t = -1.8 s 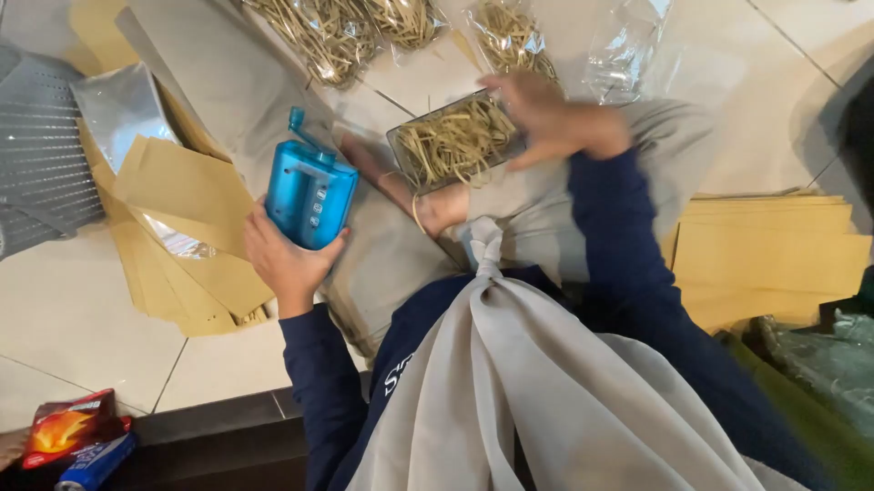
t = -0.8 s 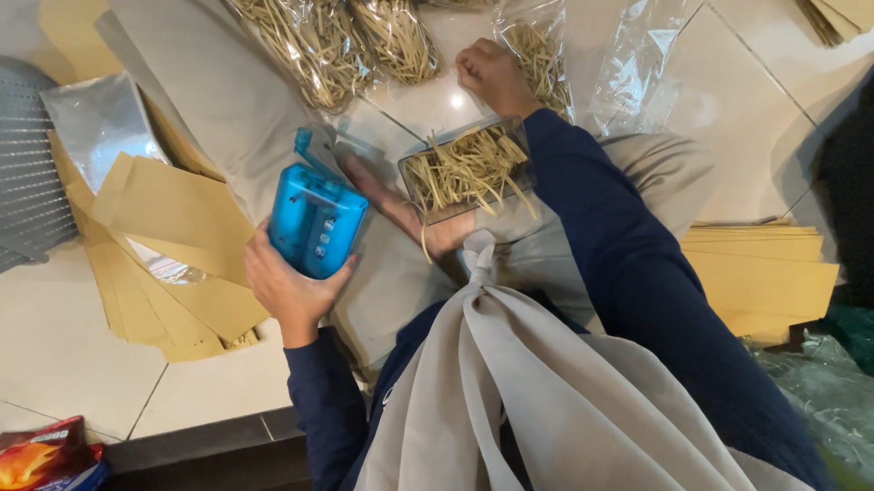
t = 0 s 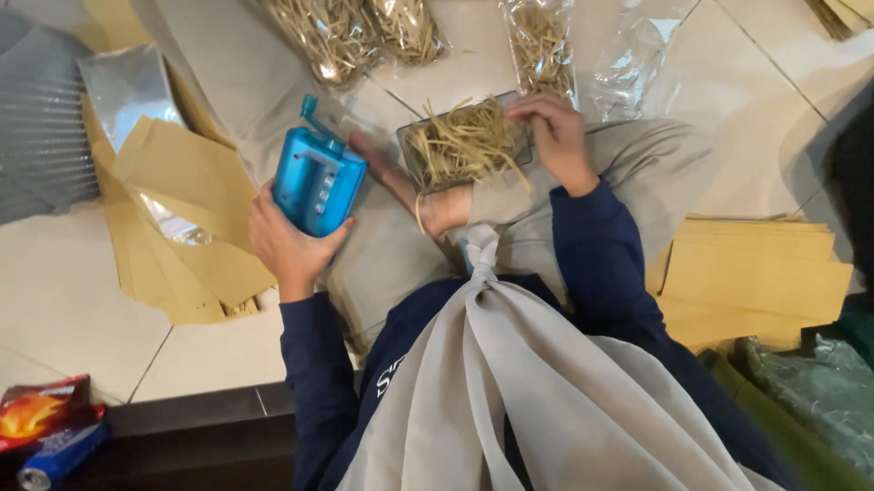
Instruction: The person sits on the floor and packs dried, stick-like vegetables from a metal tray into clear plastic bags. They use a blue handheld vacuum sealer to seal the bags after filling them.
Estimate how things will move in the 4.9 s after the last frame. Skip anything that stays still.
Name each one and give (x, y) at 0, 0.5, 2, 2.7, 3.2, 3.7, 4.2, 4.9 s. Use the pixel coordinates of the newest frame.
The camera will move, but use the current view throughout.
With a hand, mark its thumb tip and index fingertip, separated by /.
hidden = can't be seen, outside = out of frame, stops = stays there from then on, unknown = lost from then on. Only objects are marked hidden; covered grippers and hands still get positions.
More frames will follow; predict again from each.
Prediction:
blue hand-crank device: (318, 180) (349, 231) (363, 251) stops
stack of clear plastic bags: (130, 98) (130, 98) (40, 202) (500, 1) outside outside (508, 2) (519, 23)
left hand: (352, 217)/(274, 182) (363, 289)/(295, 238) outside/(8, 277) outside/(377, 13) outside (390, 0)/(385, 5) (387, 9)/outside (378, 38)/(394, 28)
right hand: (536, 115)/(509, 116) (584, 162)/(576, 180) (641, 212)/(623, 206) outside outside outside outside outside

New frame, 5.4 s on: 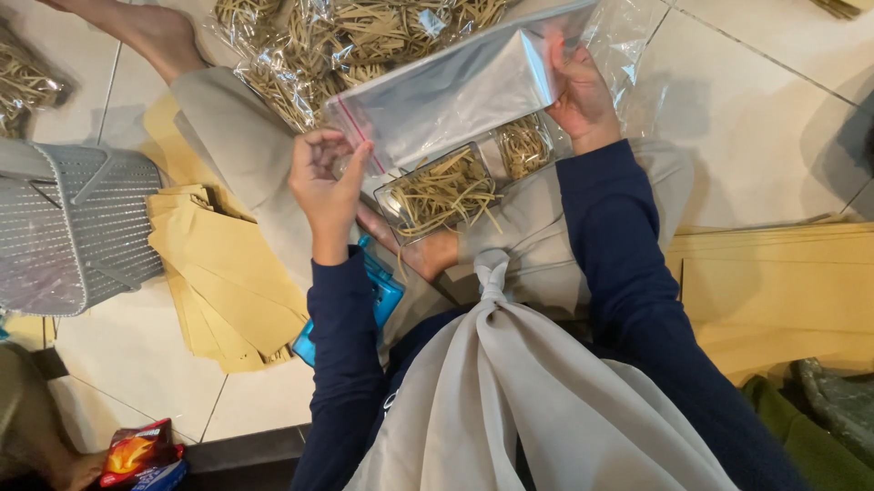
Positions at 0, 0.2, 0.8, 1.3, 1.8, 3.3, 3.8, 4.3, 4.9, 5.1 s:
stack of clear plastic bags: (457, 86) (449, 91) (441, 93) (429, 98) (427, 98) (491, 55) (490, 47) (487, 54) (477, 63) (474, 63)
left hand: (368, 144)/(338, 137) (360, 135)/(320, 149) (343, 139)/(322, 142) (329, 141)/(306, 154) (340, 141)/(303, 152) (439, 91)/(412, 58) (443, 105)/(449, 90) (436, 114)/(438, 88) (439, 81)/(428, 95) (428, 86)/(423, 99)
right hand: (554, 43)/(536, 33) (545, 48)/(529, 41) (536, 51)/(525, 35) (525, 55)/(515, 43) (515, 62)/(512, 55) (493, 77)/(475, 74) (501, 67)/(490, 72) (501, 73)/(471, 80) (523, 48)/(468, 54) (521, 49)/(466, 55)

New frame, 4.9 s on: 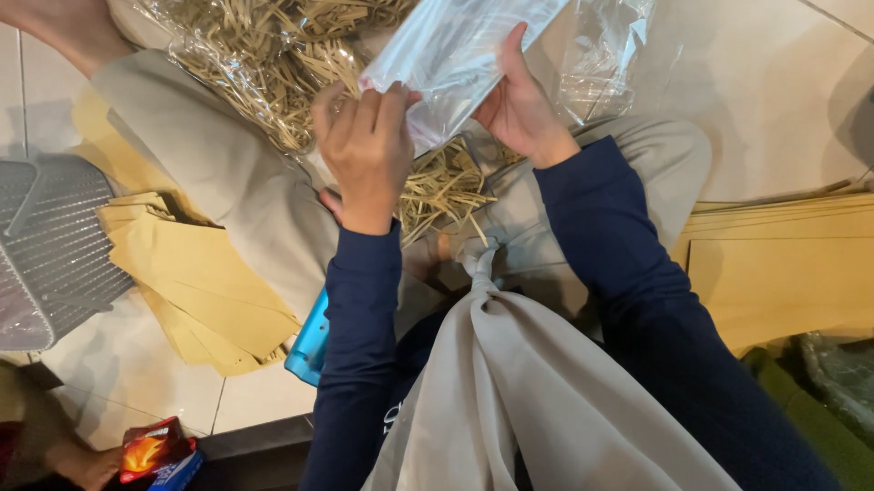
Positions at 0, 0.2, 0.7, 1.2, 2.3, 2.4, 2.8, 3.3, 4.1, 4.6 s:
stack of clear plastic bags: (462, 52) (458, 53) (448, 55) outside (484, 29) stops
single clear plastic bag: hidden hidden (409, 127) (368, 208) (264, 297) (230, 320) (210, 208) (346, 155) (353, 185) (370, 194)
left hand: (417, 80)/(404, 98) (404, 88)/(399, 105) (386, 161)/(401, 170) (261, 275)/(292, 278) (213, 320)/(224, 377) (168, 342)/(229, 349) (208, 237)/(225, 245) (293, 166)/(283, 161) (391, 243)/(368, 216) (379, 231)/(338, 212)
right hand: (517, 28)/(449, 31) (515, 29)/(447, 34) (509, 23)/(454, 27) outside (518, 77)/(506, 72) (518, 83)/(503, 75) (521, 90)/(507, 79) (505, 102)/(493, 91) (395, 210)/(376, 169) (403, 209)/(381, 180)

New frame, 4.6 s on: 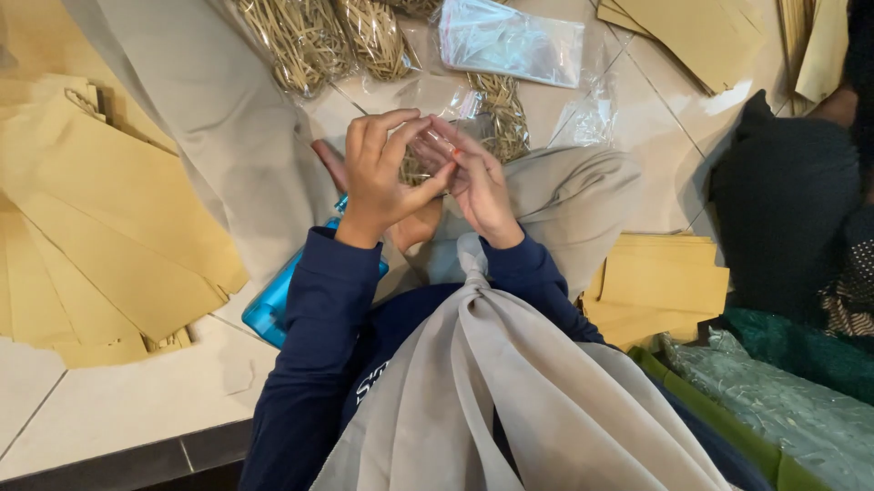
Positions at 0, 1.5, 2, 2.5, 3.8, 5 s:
single clear plastic bag: (444, 123) (451, 125) (388, 112) (386, 115) (357, 95) (358, 93)
left hand: (450, 156)/(430, 121) (453, 184)/(458, 123) (409, 123)/(411, 118) (412, 137)/(401, 108) (380, 114)/(367, 97) (380, 114)/(363, 88)
right hand: (458, 149)/(439, 121) (476, 138)/(481, 89) (445, 128)/(466, 89) (453, 141)/(468, 98) (395, 204)/(384, 153) (383, 155)/(390, 162)

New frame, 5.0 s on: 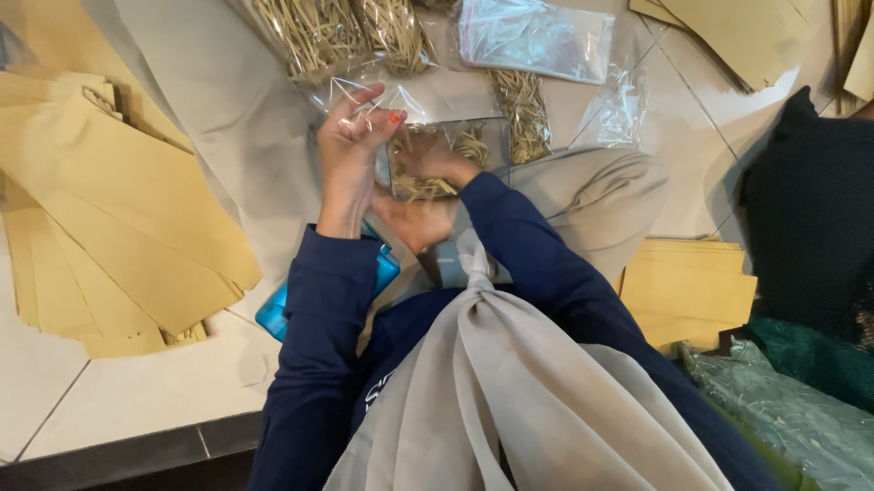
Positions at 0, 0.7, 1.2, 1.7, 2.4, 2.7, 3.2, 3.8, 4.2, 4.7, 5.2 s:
single clear plastic bag: (376, 95) (346, 86) (369, 83) (384, 96) (380, 92) (384, 94) (396, 103) (406, 109) (395, 111) (371, 108) (379, 104)
bunch of tan dried strips: (440, 161) (457, 168) (454, 166) (455, 161) (451, 163) (449, 165) (447, 163) (450, 163) (446, 158) (439, 139) (449, 138)
left hand: (398, 118)/(382, 89) (378, 99)/(357, 84) (401, 104)/(384, 91) (425, 122)/(412, 102) (406, 105)/(417, 107) (413, 106)/(422, 107) (432, 128)/(426, 115) (456, 149)/(447, 136) (451, 143)/(435, 134) (420, 117)/(406, 113) (406, 110)/(410, 124)
right hand: (400, 152)/(407, 159) (435, 184)/(438, 163) (439, 176)/(431, 134) (451, 155)/(445, 112) (458, 156)/(432, 129) (457, 154)/(425, 136) (457, 150)/(436, 114) (461, 146)/(464, 133) (440, 143)/(470, 127) (436, 171)/(441, 143) (444, 158)/(440, 138)

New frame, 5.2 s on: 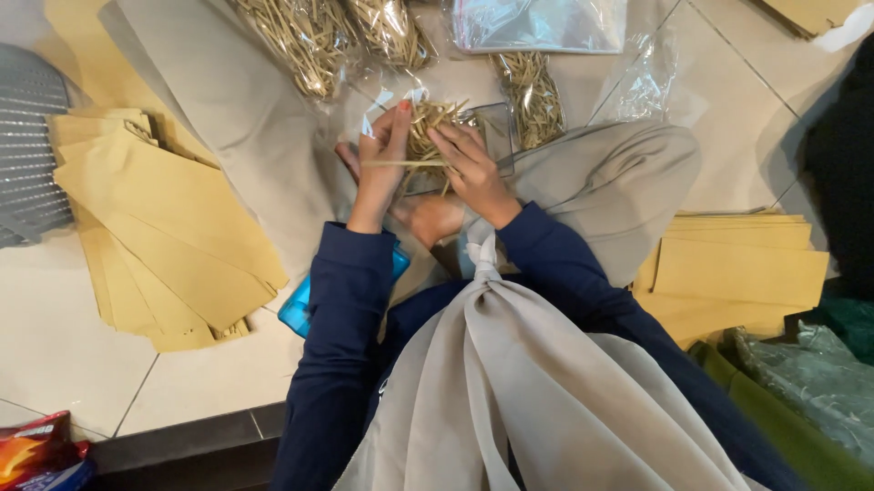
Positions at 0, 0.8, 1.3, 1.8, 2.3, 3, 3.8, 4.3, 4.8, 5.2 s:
single clear plastic bag: (380, 104) (368, 100) (379, 95) (382, 91) (361, 92) (378, 69) (370, 69) (351, 103) (341, 80) (331, 72)
bunch of tan dried strips: (432, 132) (421, 131) (423, 130) (423, 123) (397, 133) (403, 106) (395, 104) (394, 125) (386, 115) (373, 100)
left hand: (405, 107)/(413, 120) (398, 103)/(400, 98) (413, 110)/(426, 117) (423, 106)/(426, 98) (366, 95)/(382, 98) (435, 110)/(434, 106) (419, 106)/(429, 122) (348, 89)/(360, 87) (372, 93)/(381, 99) (391, 102)/(400, 88)
right hand: (436, 152)/(426, 133) (414, 159)/(408, 150) (415, 153)/(406, 141) (416, 119)/(414, 114) (404, 174)/(403, 142) (408, 148)/(406, 124) (419, 166)/(398, 129) (401, 182)/(413, 136) (418, 164)/(397, 142) (411, 162)/(402, 133)

